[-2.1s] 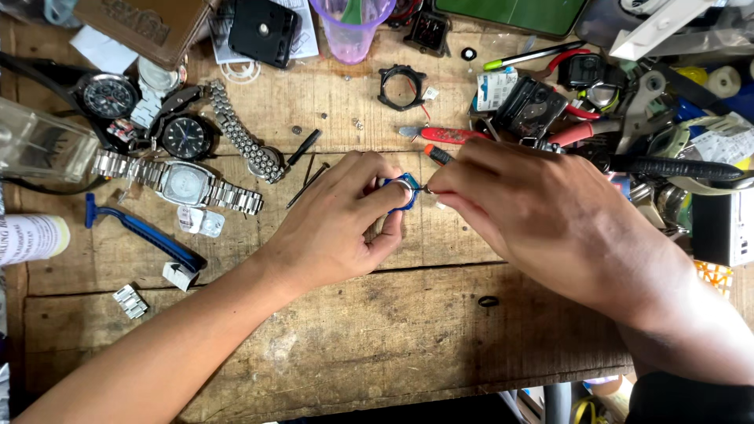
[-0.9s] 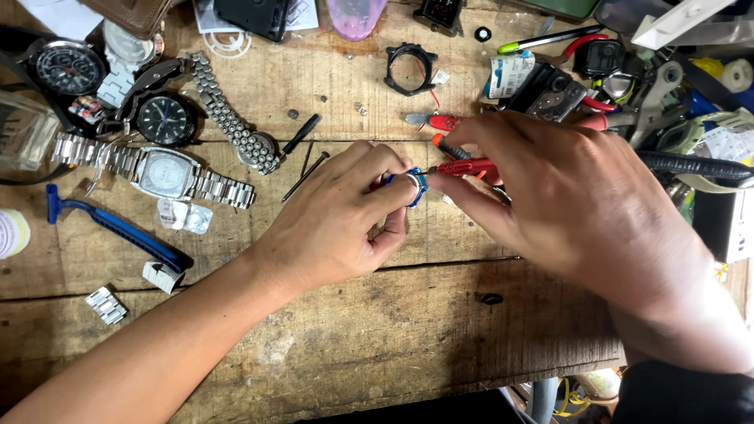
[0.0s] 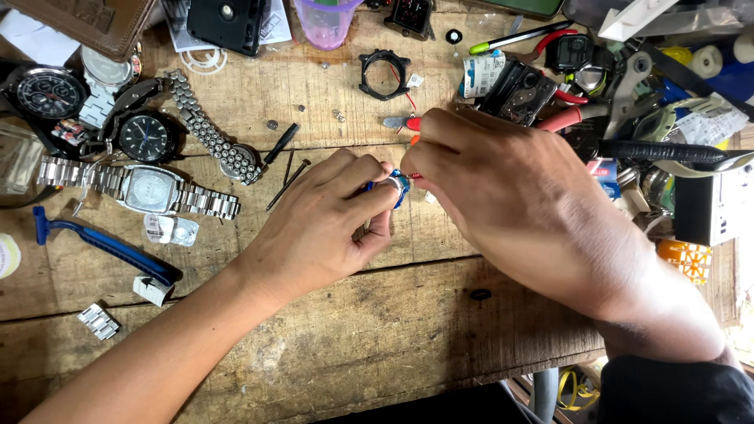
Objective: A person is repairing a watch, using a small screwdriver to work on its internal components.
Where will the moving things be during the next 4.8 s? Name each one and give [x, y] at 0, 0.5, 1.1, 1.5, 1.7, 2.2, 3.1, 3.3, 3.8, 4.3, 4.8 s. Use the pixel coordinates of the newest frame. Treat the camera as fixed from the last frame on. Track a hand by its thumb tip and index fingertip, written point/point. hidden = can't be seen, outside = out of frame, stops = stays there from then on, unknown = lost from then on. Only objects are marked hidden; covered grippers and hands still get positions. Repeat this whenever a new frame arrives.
blue watch case: [394, 187] [394, 190] [392, 189] [392, 188] [393, 189] [391, 188] [385, 193] [383, 191] [379, 190] [379, 186] [378, 182]
red precision screwdriver: [418, 175] [426, 174] [436, 172] [434, 176] [432, 176] [425, 177] [444, 166] [451, 159] [456, 174] [473, 169] [474, 167]
left hand: [380, 206]/[386, 201] [383, 205]/[384, 203] [381, 206]/[388, 200] [382, 206]/[385, 203] [381, 203]/[384, 201] [380, 205]/[385, 202] [384, 216]/[388, 184] [384, 216]/[387, 177] [386, 213]/[384, 169] [380, 216]/[396, 188] [388, 219]/[406, 198]
right hand: [424, 177]/[444, 188] [431, 178]/[447, 193] [406, 189]/[440, 160] [411, 197]/[436, 161] [432, 188]/[443, 195] [411, 192]/[431, 175] [438, 177]/[434, 164] [443, 176]/[439, 158] [440, 191]/[438, 168] [460, 170]/[460, 154] [461, 167]/[461, 154]

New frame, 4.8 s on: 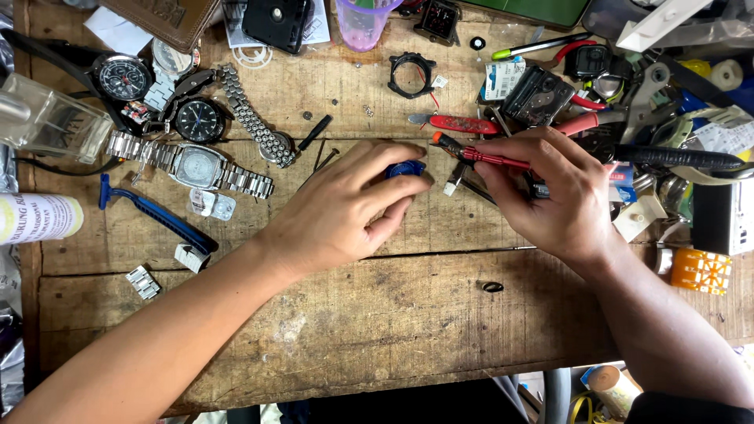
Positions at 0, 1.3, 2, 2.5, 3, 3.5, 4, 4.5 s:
blue watch case: [404, 171] [406, 167] [403, 168] [392, 166] [391, 164] [397, 167] hidden hidden
red precision screwdriver: [495, 159] [482, 182] [485, 179] [481, 178] [473, 176] [474, 165] [446, 153] [446, 153]
left hand: [410, 207]/[429, 187] [409, 187]/[421, 159] [403, 183]/[417, 160] [397, 176]/[405, 148] [401, 175]/[403, 147] [406, 181]/[405, 147] [416, 195]/[433, 162] [414, 194]/[444, 162]
right hand: [482, 159]/[482, 146] [468, 186]/[478, 171] [467, 183]/[476, 167] [464, 179]/[472, 165] [454, 181]/[462, 163] [445, 170]/[449, 162] [426, 174]/[437, 181] [427, 181]/[447, 181]

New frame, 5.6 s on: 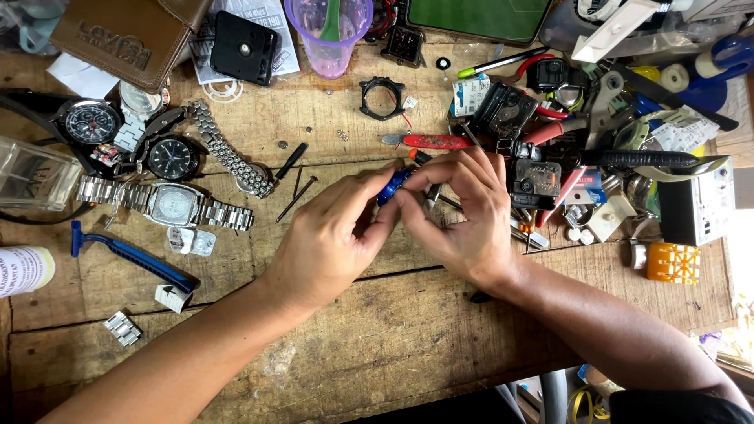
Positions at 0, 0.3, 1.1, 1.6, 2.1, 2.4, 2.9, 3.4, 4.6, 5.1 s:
blue watch case: [392, 186] [394, 187] [394, 187] [393, 189] [393, 192] [395, 195] [396, 197] [403, 201] [372, 171] [388, 191]
left hand: [394, 206]/[393, 174] [398, 212]/[395, 179] [398, 210]/[392, 183] [397, 212]/[391, 190] [400, 214]/[390, 196] [401, 218]/[392, 201] [401, 221]/[390, 203] [402, 225]/[399, 199] [377, 187]/[373, 155] [393, 208]/[384, 195]
right hand: [401, 193]/[411, 191] [401, 190]/[411, 193] [401, 193]/[410, 195] [402, 199]/[412, 198] [401, 191]/[408, 196] [404, 196]/[413, 201] [407, 205]/[417, 199] [410, 209]/[421, 201] [399, 210]/[411, 204] [403, 191]/[413, 196]

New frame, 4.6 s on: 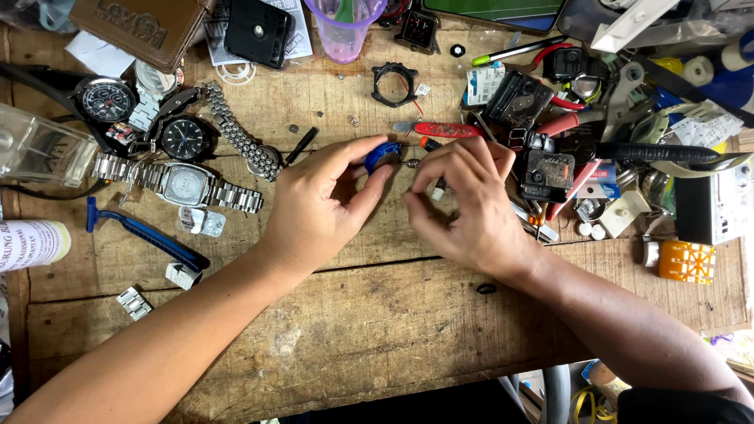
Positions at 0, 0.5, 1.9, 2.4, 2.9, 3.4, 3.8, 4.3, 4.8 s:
blue watch case: [383, 155] [398, 176] [408, 189] [402, 182] [407, 183] [380, 164] [372, 151] [390, 163] [399, 172]
round steel watch back cover: [386, 161] hidden hidden hidden hidden hidden [377, 155] [396, 167] [405, 174]
left hand: [387, 173]/[384, 139] [402, 194]/[394, 180] [411, 200]/[395, 201] [410, 191]/[391, 190] [412, 191]/[394, 202] [390, 176]/[379, 169] [377, 161]/[370, 148] [397, 173]/[385, 174] [407, 185]/[385, 190]
right hand: [408, 197]/[421, 191] [413, 177]/[423, 182] [426, 192]/[431, 191] [419, 180]/[423, 179] [422, 184]/[426, 187] [420, 184]/[427, 187] [404, 187]/[410, 194] [402, 175]/[415, 176] [416, 182]/[427, 182]

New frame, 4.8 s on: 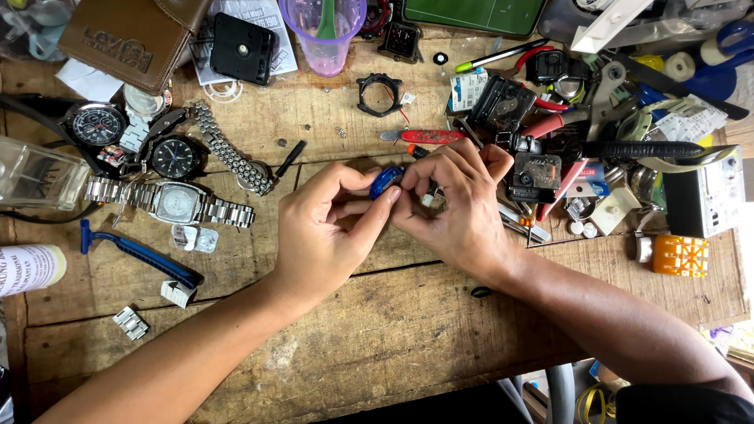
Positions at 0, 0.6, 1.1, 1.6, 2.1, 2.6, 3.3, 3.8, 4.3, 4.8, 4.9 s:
blue watch case: [386, 181] [385, 182] [351, 161] [380, 179] [383, 166] [361, 158] [352, 154] [358, 164] [364, 169] [378, 178] [388, 187]
red precision screwdriver: [406, 173] [406, 173] [406, 173] [406, 173] [406, 173] [406, 173] [438, 168] [439, 169] [428, 176] [440, 174] [443, 177]
round steel watch back cover: [391, 184] [388, 186] [355, 166] [385, 182] [390, 174] hidden hidden [440, 148] stops
white plastic spacer ring: hidden hidden hidden hidden hidden [356, 163] [349, 159] [351, 168] [359, 175] [371, 187] [382, 197]
left hand: [394, 194]/[373, 200] [393, 199]/[369, 193] [362, 174]/[345, 161] [387, 194]/[382, 167] [380, 192]/[384, 154] [361, 175]/[361, 147] [354, 169]/[348, 147] [364, 180]/[354, 159] [370, 186]/[361, 167] [377, 190]/[380, 165] [384, 199]/[390, 174]
right hand: [405, 191]/[415, 190] [401, 188]/[415, 191] [401, 197]/[408, 199] [400, 196]/[401, 173] [394, 182]/[399, 169] [434, 154]/[439, 152] [440, 177]/[443, 163] [442, 170]/[433, 151] [439, 174]/[420, 160] [405, 199]/[429, 174] [394, 203]/[434, 178]

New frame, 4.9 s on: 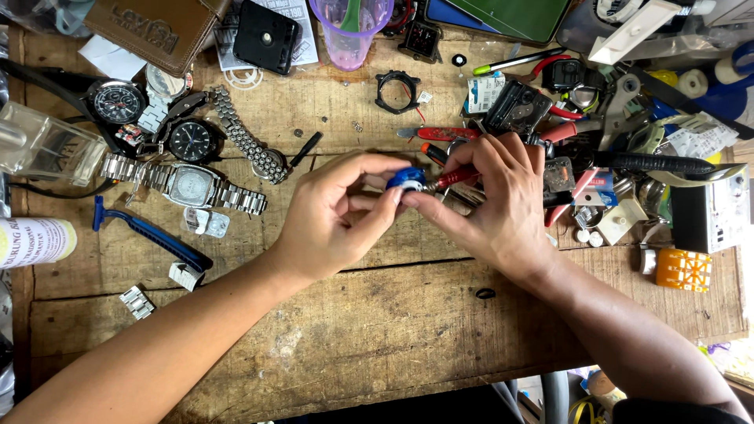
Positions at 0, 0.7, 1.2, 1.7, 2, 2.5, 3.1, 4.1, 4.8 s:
blue watch case: [406, 181] [383, 164] [371, 168] [370, 175] [377, 183] [388, 190] [388, 184] [394, 188] [395, 189]
red precision screwdriver: [459, 175] [481, 158] [472, 153] [456, 180] [466, 185] stops
white plastic spacer ring: [409, 187] [424, 160] [389, 198] [389, 198] [389, 198] hidden hidden hidden hidden
left hand: [402, 194]/[409, 169] [382, 175]/[391, 143] [380, 178]/[383, 156] [380, 185]/[382, 163] [388, 194]/[391, 176] [398, 203]/[399, 187] [396, 193]/[396, 172] [401, 200]/[405, 179] [401, 201]/[407, 177]
right hand: [409, 199]/[450, 177] [433, 165]/[479, 156] [454, 160]/[465, 147] [428, 175]/[438, 156] [414, 190]/[418, 182] [428, 210]/[434, 204] [434, 202]/[444, 199] [427, 196]/[431, 195] [425, 196]/[432, 196]

